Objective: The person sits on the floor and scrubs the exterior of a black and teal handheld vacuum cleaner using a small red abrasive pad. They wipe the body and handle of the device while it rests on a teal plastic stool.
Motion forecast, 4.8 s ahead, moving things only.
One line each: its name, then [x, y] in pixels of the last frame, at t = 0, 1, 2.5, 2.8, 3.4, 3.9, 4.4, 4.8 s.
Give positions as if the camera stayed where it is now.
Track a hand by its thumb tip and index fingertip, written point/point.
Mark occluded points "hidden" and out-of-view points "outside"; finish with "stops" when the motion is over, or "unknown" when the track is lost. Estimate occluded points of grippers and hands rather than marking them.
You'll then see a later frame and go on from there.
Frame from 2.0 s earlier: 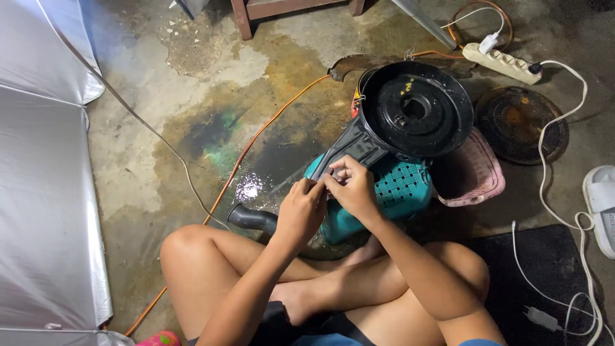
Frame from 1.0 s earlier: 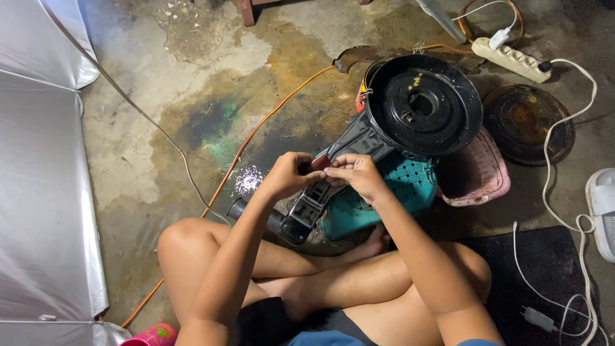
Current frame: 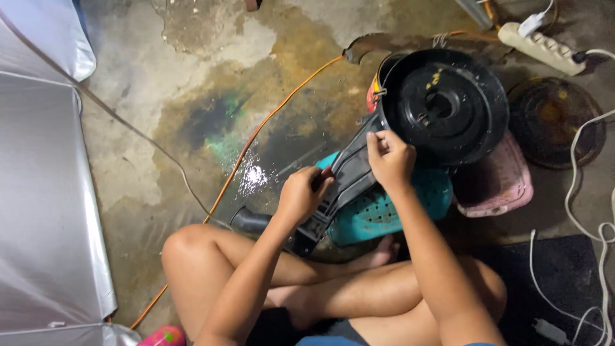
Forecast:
black round housing with long intake neck: [416, 123] [428, 123] [429, 126] [429, 126] [426, 127] [425, 125] [420, 126] [418, 126]
small red abrasive pad: [325, 175] [346, 153] [377, 140] [363, 149] [375, 142] [375, 140] [375, 140] [356, 149]
left hand: [330, 182]/[322, 179] [349, 165]/[341, 158] [378, 144]/[372, 144] [364, 153]/[357, 152] [376, 147]/[369, 140] [380, 148]/[372, 139] [377, 148]/[369, 141] [362, 157]/[354, 151]
right hand: [372, 134]/[373, 144] [412, 138]/[392, 141] [399, 157]/[386, 150] [390, 159]/[383, 152] [389, 160]/[382, 151] [386, 161]/[379, 151] [386, 161]/[378, 152] [390, 167]/[379, 154]

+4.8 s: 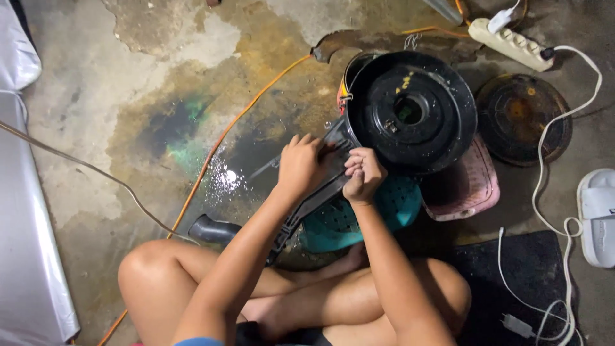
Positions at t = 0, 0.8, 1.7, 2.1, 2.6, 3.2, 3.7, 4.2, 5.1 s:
small red abrasive pad: [324, 149] [336, 145] [341, 141] [319, 152] [321, 151] [336, 147] [333, 147] stops
left hand: [330, 158]/[322, 151] [336, 154]/[330, 146] [340, 146]/[334, 142] [322, 162]/[314, 156] [323, 162]/[315, 155] [334, 151]/[328, 147] stops
right hand: [357, 171]/[348, 154] [370, 171]/[355, 155] [361, 171]/[352, 152] [356, 168]/[350, 152] [354, 169]/[349, 155] [348, 171]/[347, 155] [346, 173]/[347, 155] [347, 175]/[350, 159] [376, 154]/[362, 152]

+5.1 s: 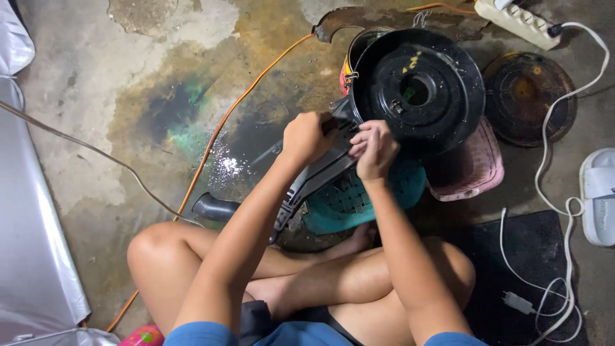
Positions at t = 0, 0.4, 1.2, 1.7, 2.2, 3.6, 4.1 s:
small red abrasive pad: [329, 125] [328, 115] [332, 123] [334, 129] [328, 135] [333, 124] [318, 135]
right hand: [379, 132]/[364, 131] [366, 115]/[380, 140] [364, 123]/[381, 149] [364, 131]/[385, 154] [363, 133]/[382, 153] [374, 126]/[388, 148] [373, 124]/[386, 147]

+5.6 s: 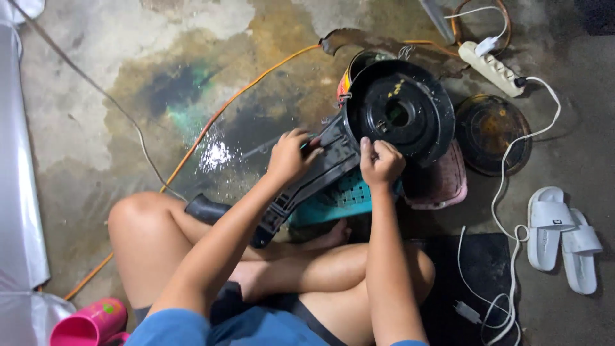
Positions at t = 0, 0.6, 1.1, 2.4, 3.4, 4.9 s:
left hand: [317, 153]/[311, 145] [323, 147]/[316, 137] [322, 149]/[314, 141] [327, 146]/[320, 141] [326, 147]/[320, 145] [329, 138]/[330, 133]
right hand: [364, 138]/[372, 162] [359, 136]/[369, 158] [358, 139]/[370, 159] [355, 141]/[368, 157] stops

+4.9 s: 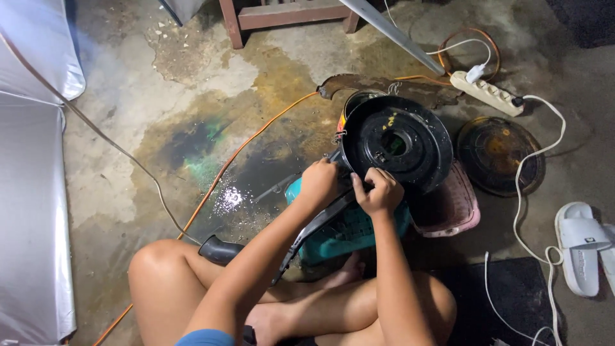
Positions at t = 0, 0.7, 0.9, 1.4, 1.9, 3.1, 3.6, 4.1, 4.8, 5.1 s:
left hand: [332, 176]/[332, 171] [329, 180]/[327, 174] [315, 185]/[315, 181] [312, 190]/[313, 185] [331, 181]/[330, 176] [328, 182]/[326, 181] [326, 183]/[324, 186] [326, 186]/[326, 183] [323, 187]/[321, 182] [333, 174]/[334, 172]

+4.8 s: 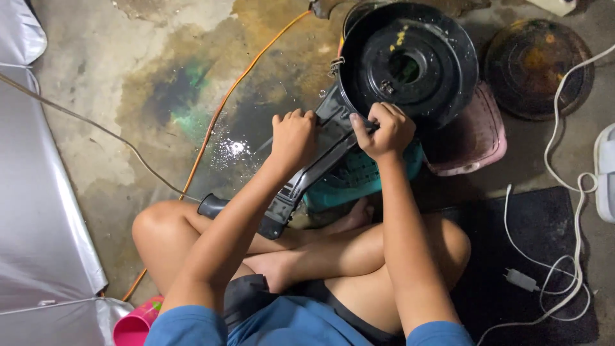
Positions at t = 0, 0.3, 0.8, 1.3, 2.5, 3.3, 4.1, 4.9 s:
left hand: [313, 129]/[311, 124] [323, 113]/[324, 110] [331, 105]/[331, 102] [331, 108]/[331, 105] [332, 108]/[333, 106] [286, 171]/[283, 169] [281, 179]/[278, 178] [285, 183]/[278, 183]

